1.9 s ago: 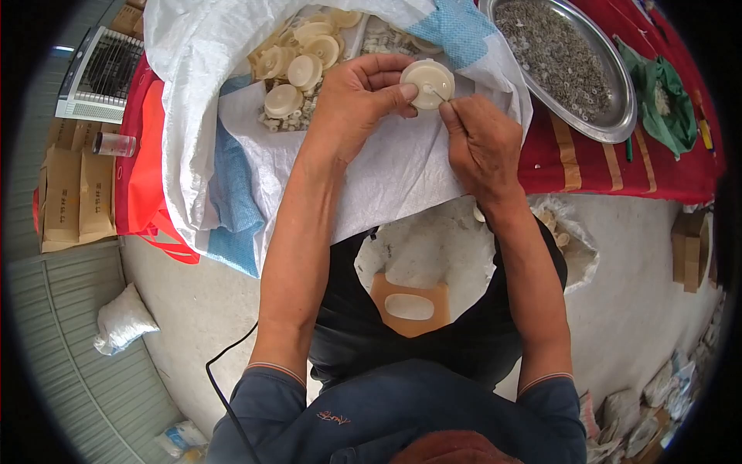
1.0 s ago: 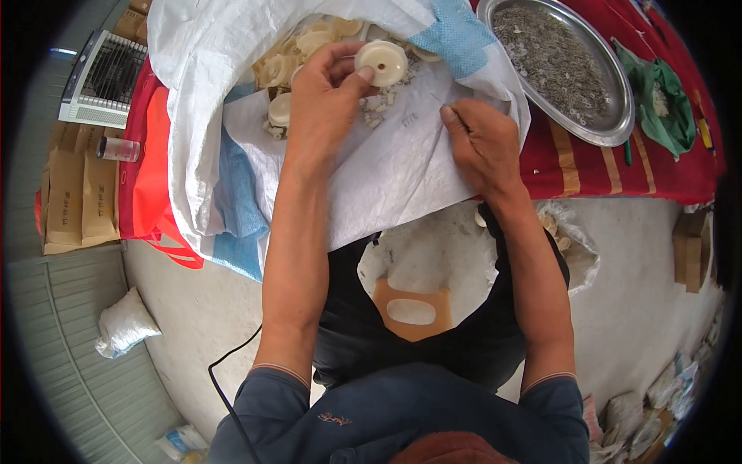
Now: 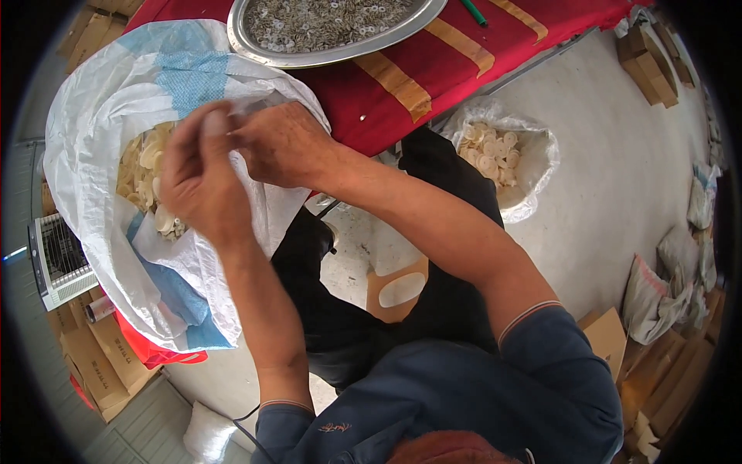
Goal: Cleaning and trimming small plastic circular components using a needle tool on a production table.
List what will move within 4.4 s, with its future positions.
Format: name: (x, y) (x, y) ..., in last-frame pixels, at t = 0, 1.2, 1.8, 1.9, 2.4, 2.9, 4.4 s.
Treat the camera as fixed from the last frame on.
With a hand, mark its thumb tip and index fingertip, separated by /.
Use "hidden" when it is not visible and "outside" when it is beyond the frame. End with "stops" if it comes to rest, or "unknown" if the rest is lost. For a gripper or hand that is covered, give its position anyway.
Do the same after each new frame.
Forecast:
cream round plastic cap: hidden (167, 182) (164, 165) (198, 149) (228, 138) (230, 135) (233, 135)
left hand: (211, 116)/(216, 105) (174, 184)/(158, 177) (178, 170)/(157, 172) (199, 150)/(181, 148) (222, 147)/(221, 130) (228, 143)/(220, 128) (231, 142)/(227, 128)
right hand: (243, 151)/(242, 146) (250, 140)/(264, 136) (248, 141)/(260, 135) (249, 136)/(260, 132) (253, 142)/(267, 138) (253, 141)/(270, 136) (256, 138)/(277, 132)

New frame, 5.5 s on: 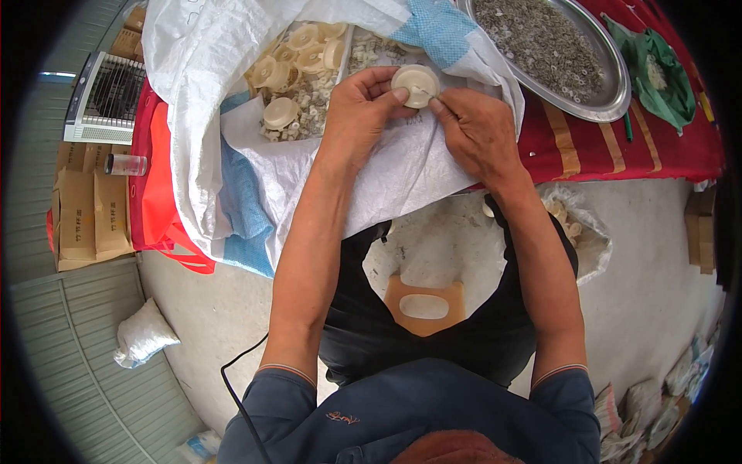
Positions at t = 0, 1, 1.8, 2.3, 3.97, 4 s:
cream round plastic cap: (415, 86) (423, 69) (429, 66) (433, 69) (422, 82) (422, 82)
left hand: (408, 90)/(407, 74) (423, 84)/(416, 70) (424, 82)/(421, 64) (427, 83)/(419, 64) (412, 96)/(411, 77) (412, 96)/(411, 77)
right hand: (436, 106)/(447, 111) (436, 97)/(438, 113) (434, 90)/(442, 111) (437, 96)/(444, 108) (446, 107)/(455, 121) (446, 107)/(455, 121)

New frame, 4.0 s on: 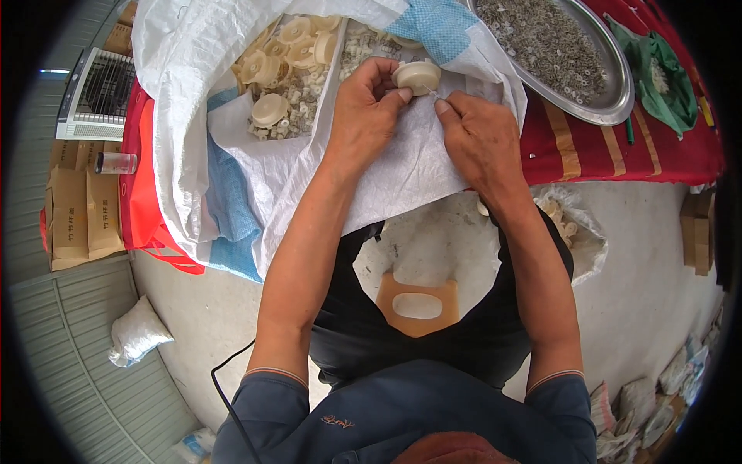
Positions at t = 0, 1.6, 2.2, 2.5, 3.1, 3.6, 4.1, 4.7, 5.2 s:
cream round plastic cap: (417, 78) (425, 73) (419, 76) (402, 72) (478, 71) hidden hidden hidden hidden
cream round plastic cap: (326, 49) (326, 49) (326, 49) (326, 49) hidden hidden hidden hidden (308, 40)
thin metal needle tool: (437, 97) (437, 87) (431, 92) (444, 81) hidden hidden hidden (423, 100) (425, 102)
left hand: (407, 92)/(406, 72) (417, 83)/(415, 62) (408, 84)/(409, 66) (394, 77)/(390, 62) (469, 95)/(446, 57) (549, 139)/(574, 120) (409, 106)/(427, 89) (323, 62)/(332, 40) (311, 46)/(299, 33)
right hand: (442, 104)/(452, 119) (438, 96)/(450, 110) (433, 100)/(444, 111) (446, 93)/(461, 112) (405, 105)/(415, 107) (428, 110)/(434, 110) (425, 120)/(427, 118) (426, 111)/(432, 110) (427, 112)/(434, 114)

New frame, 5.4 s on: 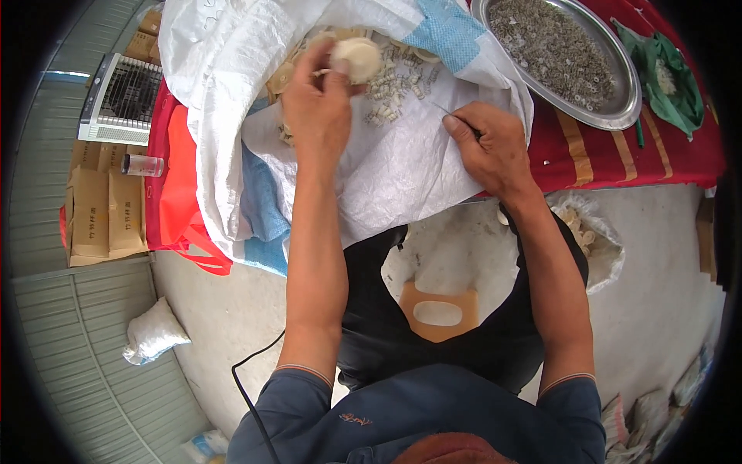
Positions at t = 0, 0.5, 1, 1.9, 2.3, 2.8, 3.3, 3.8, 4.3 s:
cream round plastic cap: (355, 60) (425, 95) (425, 95) (436, 92) (434, 93) (431, 98) (382, 68) (610, 218) hidden
left hand: (331, 60)/(326, 47) (413, 105)/(416, 79) (419, 105)/(418, 82) (427, 97)/(427, 76) (426, 99)/(424, 77) (423, 102)/(423, 82) (379, 76)/(370, 61) (600, 226)/(614, 187) (323, 70)/(314, 58)

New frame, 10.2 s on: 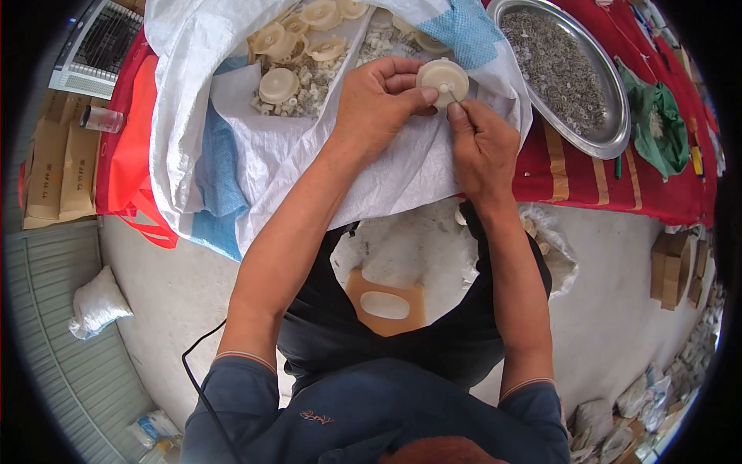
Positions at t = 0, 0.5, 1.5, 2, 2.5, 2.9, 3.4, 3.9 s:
cream round plastic cap: (442, 84) (450, 84) (439, 82) (442, 84) (444, 92) (443, 93) (433, 92) (393, 62)
left hand: (434, 90)/(428, 71) (439, 94)/(435, 69) (428, 92)/(428, 63) (429, 97)/(432, 68) (433, 100)/(433, 70) (433, 100)/(433, 71) (425, 97)/(424, 74) (391, 75)/(384, 54)
right hand: (453, 106)/(455, 117) (456, 109)/(460, 123) (451, 115)/(456, 126) (454, 116)/(459, 126) (451, 118)/(458, 128) (450, 119)/(458, 129) stops

